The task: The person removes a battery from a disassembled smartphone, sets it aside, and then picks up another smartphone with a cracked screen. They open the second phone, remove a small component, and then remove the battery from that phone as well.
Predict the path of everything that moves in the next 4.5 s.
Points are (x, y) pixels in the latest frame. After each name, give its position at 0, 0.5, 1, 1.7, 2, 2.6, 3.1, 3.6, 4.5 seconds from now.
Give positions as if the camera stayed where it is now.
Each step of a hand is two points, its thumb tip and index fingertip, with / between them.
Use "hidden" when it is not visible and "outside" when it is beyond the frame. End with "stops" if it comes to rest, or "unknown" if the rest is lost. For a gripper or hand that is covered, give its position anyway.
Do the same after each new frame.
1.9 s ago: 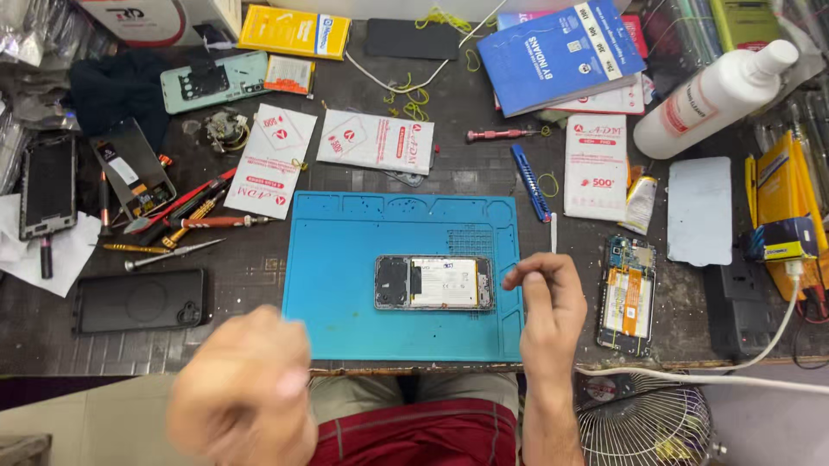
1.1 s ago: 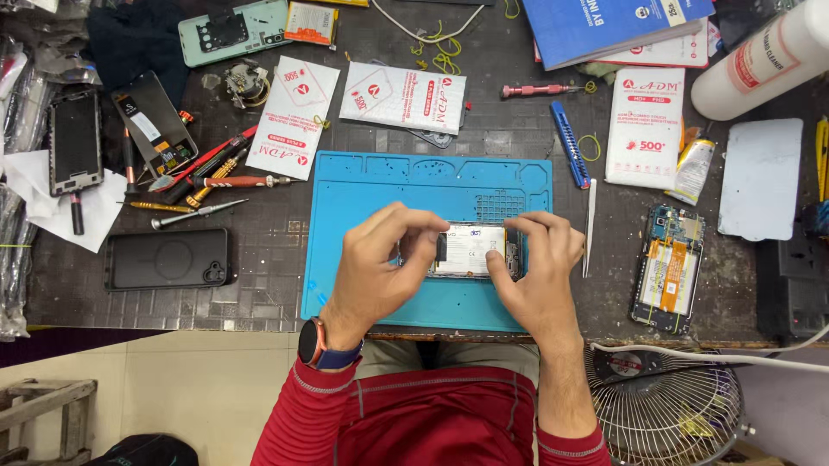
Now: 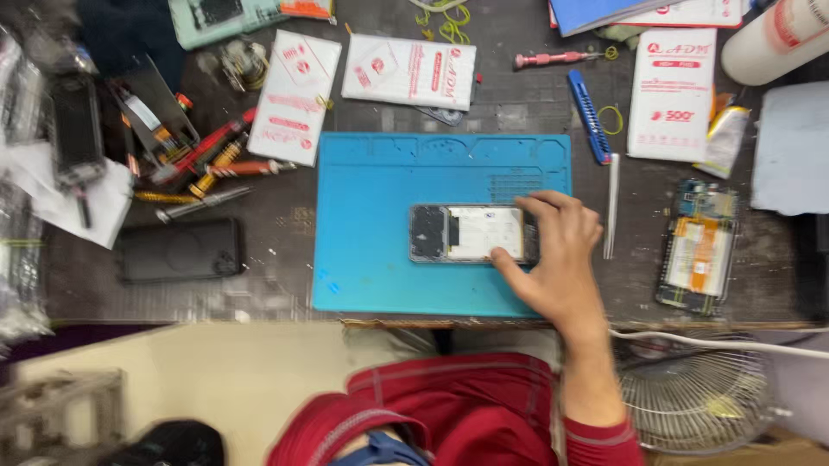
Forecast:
opened smartphone with white battery and black top cover: (471, 234) (471, 234) (471, 234) (471, 234) (471, 234) (471, 234) (446, 245) (447, 240) (451, 248)
left hand: (428, 335)/(433, 336) (419, 348)/(412, 346) unknown
right hand: (496, 254)/(523, 200) (477, 259)/(501, 213) (474, 263)/(499, 215) (472, 267)/(496, 220) (473, 268)/(498, 221) (470, 272)/(500, 216) (460, 284)/(487, 209) (467, 278)/(483, 210) (465, 289)/(490, 227)

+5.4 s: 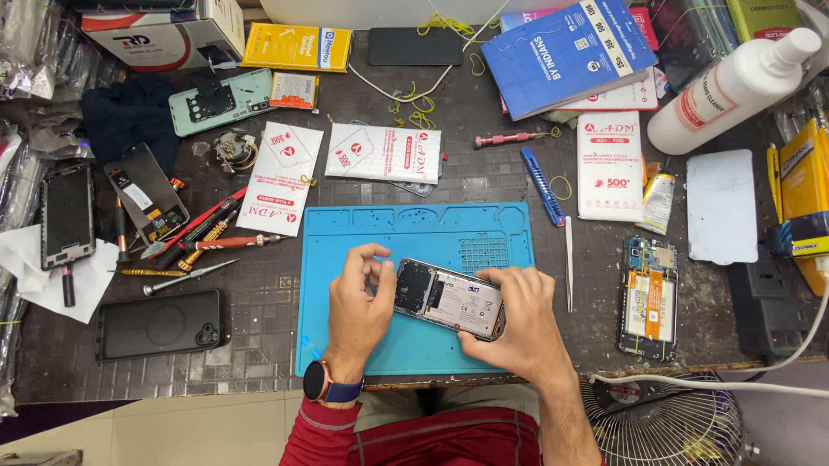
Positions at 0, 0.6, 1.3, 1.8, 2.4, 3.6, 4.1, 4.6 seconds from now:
opened smartphone with white battery and black top cover: (448, 299) (460, 291) (604, 184) (596, 164) stops
right hand: (465, 336)/(483, 277) (474, 329)/(496, 271) (566, 220)/(644, 209) (564, 198)/(635, 184) (566, 194)/(632, 180) (574, 201)/(608, 187) (575, 203)/(597, 191) (577, 201)/(598, 188)

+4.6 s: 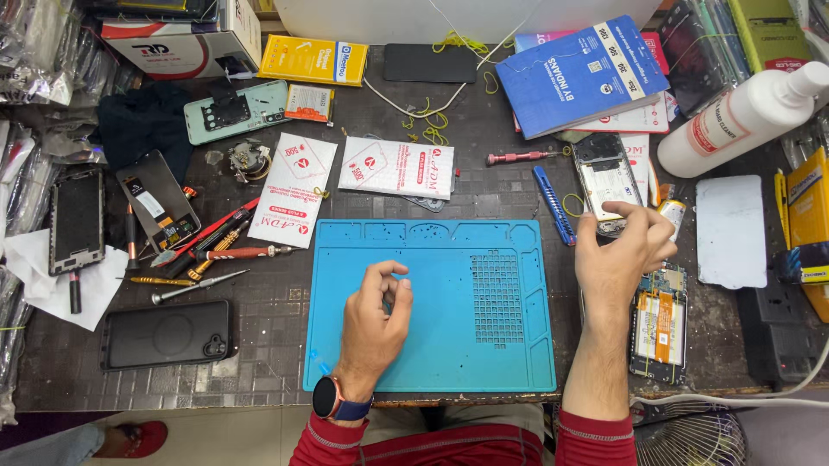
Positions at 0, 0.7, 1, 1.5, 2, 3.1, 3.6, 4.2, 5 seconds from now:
opened smartphone with blue circuit board and orange ribbon cable: (659, 324) (659, 324) (662, 316) (666, 320) (569, 302) (424, 308) (427, 308) (433, 306) (438, 304)
yellow rubber band: hidden hidden hidden hidden hidden (433, 306) (437, 306) (444, 304) (451, 301)
left hand: (406, 283)/(403, 271) (408, 284)/(405, 274) (408, 285)/(404, 274) (407, 285)/(404, 274) (406, 283)/(404, 272) (419, 269)/(426, 260) (427, 276)/(427, 260) (440, 285)/(431, 257) (449, 289)/(433, 265)
right hand: (586, 221)/(607, 208) (623, 312)/(693, 312) (622, 331)/(703, 331) (635, 326)/(709, 333) (555, 335)/(605, 297) (446, 341)/(466, 300) (451, 332)/(465, 296) (460, 325)/(467, 296) (464, 318)/(470, 291)

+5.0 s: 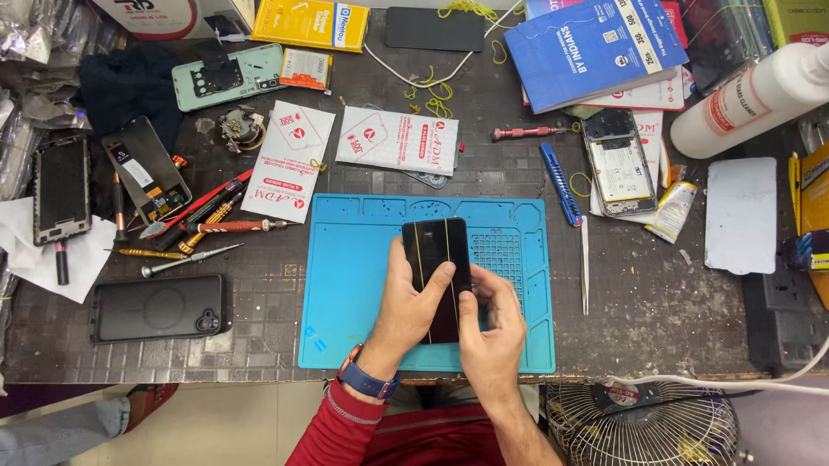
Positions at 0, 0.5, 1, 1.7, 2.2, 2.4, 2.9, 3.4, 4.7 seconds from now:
opened smartphone with blue circuit board and orange ribbon cable: (439, 280) (440, 280) (441, 280) (442, 280) (444, 284) (443, 285) (442, 285) (443, 285) (404, 302)
left hand: (450, 264)/(433, 239) (449, 266)/(434, 240) (440, 262)/(436, 240) (407, 249)/(434, 243) (411, 249)/(440, 243) (411, 249)/(440, 243) (416, 254)/(440, 240) (418, 254)/(441, 241) (371, 253)/(394, 262)
right hand: (464, 295)/(471, 267) (464, 295)/(472, 268) (466, 294)/(472, 268) (450, 321)/(475, 262) (460, 301)/(477, 268) (456, 314)/(475, 267) (453, 291)/(473, 268) (468, 285)/(479, 271) (424, 353)/(440, 337)

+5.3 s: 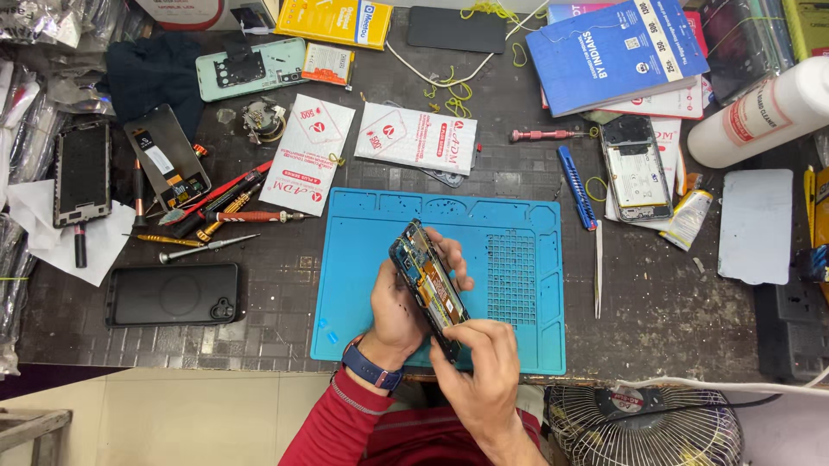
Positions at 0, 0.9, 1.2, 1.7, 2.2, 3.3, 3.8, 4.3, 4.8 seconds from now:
opened smartphone with blue circuit board and orange ribbon cable: (429, 287) (423, 286) (418, 287) (417, 284) (414, 282) (419, 288) (421, 286) (415, 285) (407, 278)
yellow rubber band: hidden hidden hidden hidden hidden hidden hidden (451, 343) (396, 294)
left hand: (398, 248)/(437, 238) (372, 245)/(442, 244) (370, 249)/(443, 242) (371, 252)/(453, 253) (371, 246)/(439, 241) (350, 244)/(421, 240) (351, 261)/(426, 242) (345, 248)/(408, 240) (354, 258)/(409, 249)
right hand: (436, 342)/(452, 330) (425, 301)/(428, 289) (415, 296)/(419, 286) (413, 289)/(424, 280) (415, 287)/(422, 276) (467, 324)/(471, 316) (450, 335)/(460, 335) (459, 354)/(468, 351) (405, 326)/(421, 326)

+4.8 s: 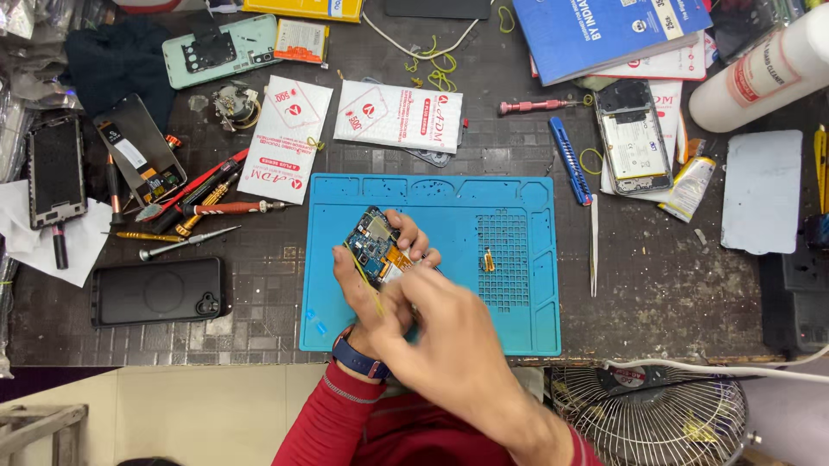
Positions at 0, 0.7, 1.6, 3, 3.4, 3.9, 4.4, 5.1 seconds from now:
opened smartphone with blue circuit board and orange ribbon cable: (389, 265) (397, 269) (396, 275) (396, 272) (396, 273) (401, 276) (419, 286) (425, 294)
yellow rubber band: (368, 285) hidden (491, 152) stops
yellow rubber band: hidden hidden hidden hidden hidden hidden (439, 249) (501, 194)
left hand: (332, 247)/(391, 235) (321, 235)/(395, 225) (316, 240)/(392, 228) (324, 246)/(397, 227) (316, 228)/(389, 224) (327, 223)/(391, 225) (364, 221)/(430, 233) (389, 220)/(472, 232)
right hand: (383, 316)/(400, 315) (466, 175)/(468, 192) (536, 157)/(532, 132) (446, 293)/(456, 296) (458, 307)/(466, 303) (469, 302)/(474, 290) (455, 264)/(461, 254) (502, 201)/(505, 199)

